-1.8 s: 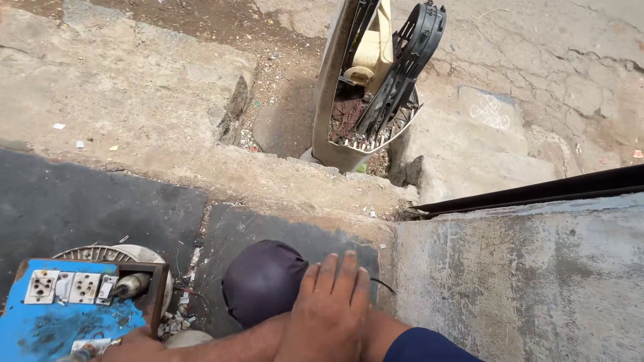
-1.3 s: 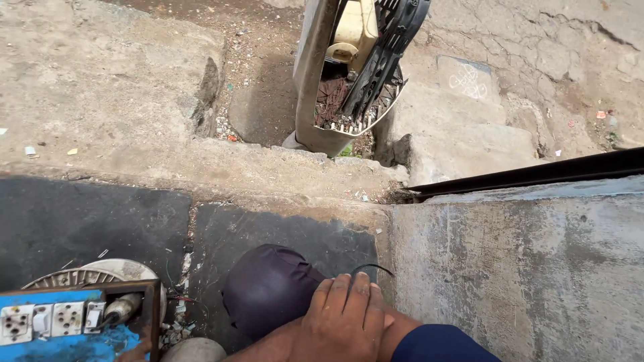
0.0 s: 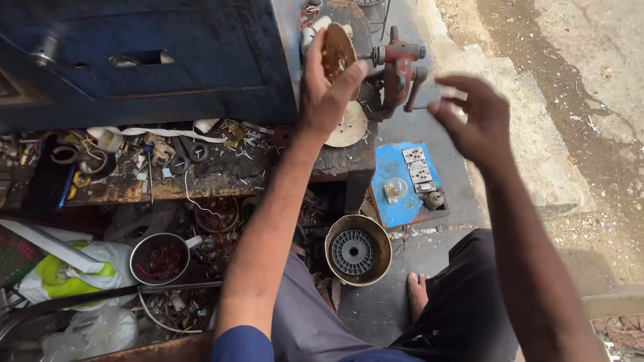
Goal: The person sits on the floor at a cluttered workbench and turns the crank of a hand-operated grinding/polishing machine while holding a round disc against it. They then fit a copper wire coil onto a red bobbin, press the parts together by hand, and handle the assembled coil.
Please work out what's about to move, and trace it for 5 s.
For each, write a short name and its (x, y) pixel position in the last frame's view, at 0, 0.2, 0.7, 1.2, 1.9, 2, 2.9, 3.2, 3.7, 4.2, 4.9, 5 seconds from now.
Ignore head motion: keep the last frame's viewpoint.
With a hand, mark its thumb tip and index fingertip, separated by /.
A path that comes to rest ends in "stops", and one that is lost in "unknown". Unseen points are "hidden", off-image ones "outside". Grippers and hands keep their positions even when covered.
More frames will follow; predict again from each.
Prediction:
round disc with brown face: (339, 58) (354, 53) (374, 57) (374, 62) (369, 59) (370, 60) (372, 58) (370, 53) (372, 57) stops
cream round disc: (346, 125) (346, 125) (346, 125) (346, 125) (346, 125) (346, 125) (328, 80) (356, 58) (357, 62) stops
red bobbin: hidden hidden hidden hidden (341, 56) (344, 56) (366, 63) stops
small metal nut: hidden hidden hidden hidden hidden hidden hidden hidden hidden (344, 79) (355, 63) (353, 66)
left hand: (366, 72)/(331, 25) (362, 56)/(360, 29) (372, 59)/(376, 60) (333, 150)/(332, 137) (350, 70)/(342, 43) (350, 70)/(344, 41) (339, 96)/(324, 83) (371, 81)/(366, 57) (308, 111)/(316, 91) (342, 97)/(341, 100) (358, 62)/(356, 53) (356, 62)/(353, 53)
right hand: (427, 112)/(435, 85) (387, 62)/(390, 3) (369, 102)/(359, 22) (370, 101)/(356, 28) (367, 99)/(355, 23) (366, 100)/(354, 24) (368, 101)/(355, 24) (368, 101)/(356, 21) (371, 104)/(357, 27) stops

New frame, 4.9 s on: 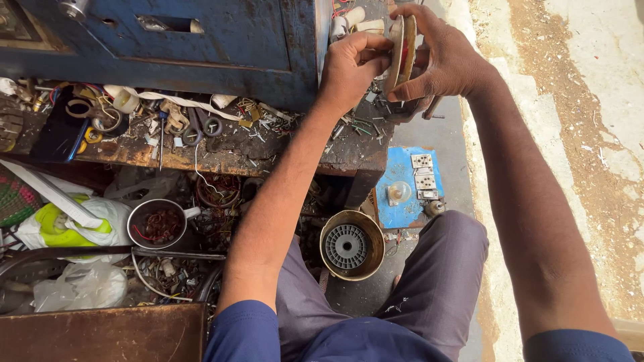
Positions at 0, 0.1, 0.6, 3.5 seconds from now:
left hand: (390, 52)/(390, 42) (387, 51)/(385, 42) (379, 47)/(376, 47) unknown
right hand: (394, 102)/(395, 13) (395, 102)/(395, 14) (393, 102)/(392, 17) (385, 216)/(383, 207)

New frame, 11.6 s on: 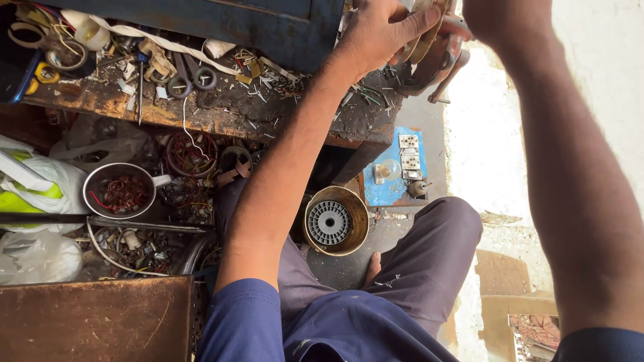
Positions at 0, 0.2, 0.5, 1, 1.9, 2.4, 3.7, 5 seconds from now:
round disc with brown face: (431, 32) (428, 26) (440, 19) outside stops
cream round disc: (415, 30) (414, 26) (425, 17) outside stops
metal crank handle: (449, 78) (449, 78) (449, 78) (449, 78) (465, 38) (488, 58) (461, 84) (449, 96)
thin copper wire: hidden hidden hidden (413, 87) (415, 68) (410, 95) (403, 101) (402, 103)
left hand: (439, 18)/(417, 38) outside/(417, 18) outside/(402, 12) (406, 66)/(399, 54) (406, 85)/(406, 81) (403, 121)/(403, 122) (397, 130)/(396, 131) (395, 130)/(396, 131)

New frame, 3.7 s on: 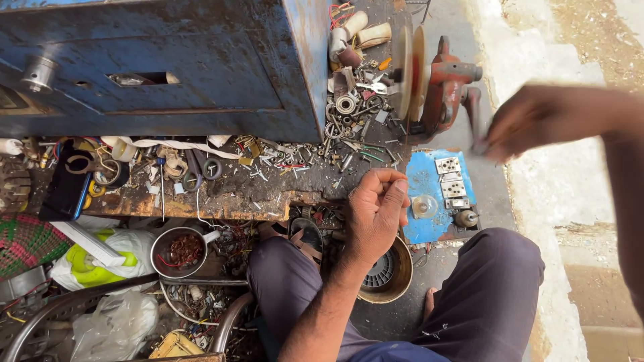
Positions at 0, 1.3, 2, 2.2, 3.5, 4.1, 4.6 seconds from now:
metal crank handle: (473, 119) (469, 124) (476, 103) (471, 108) (466, 94) (474, 89) (472, 122)
right hand: (498, 137)/(488, 141) (495, 144)/(490, 147) (507, 101)/(498, 109) (489, 119)/(474, 122) (474, 99)/(466, 102) (514, 65)/(503, 80) (526, 105)/(509, 119)

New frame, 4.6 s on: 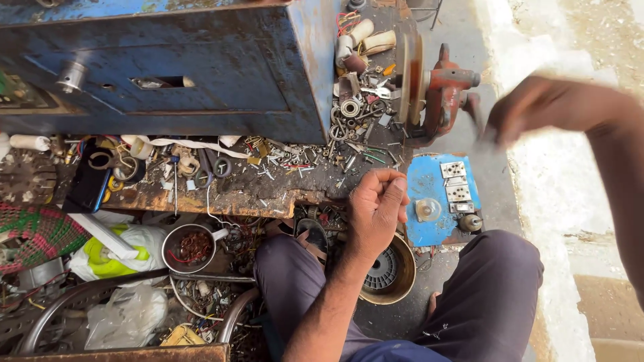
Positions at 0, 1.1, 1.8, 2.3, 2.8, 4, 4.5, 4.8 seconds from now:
metal crank handle: (476, 119) (468, 106) (484, 104) (472, 122) (470, 116) (484, 98) (483, 103) (480, 69)
right hand: (532, 102)/(515, 116) (478, 120)/(472, 126) (525, 108)/(513, 113) (497, 138)/(490, 141) (484, 136)/(478, 140) (525, 73)/(513, 95) (520, 100)/(513, 117) (506, 51)/(494, 57)

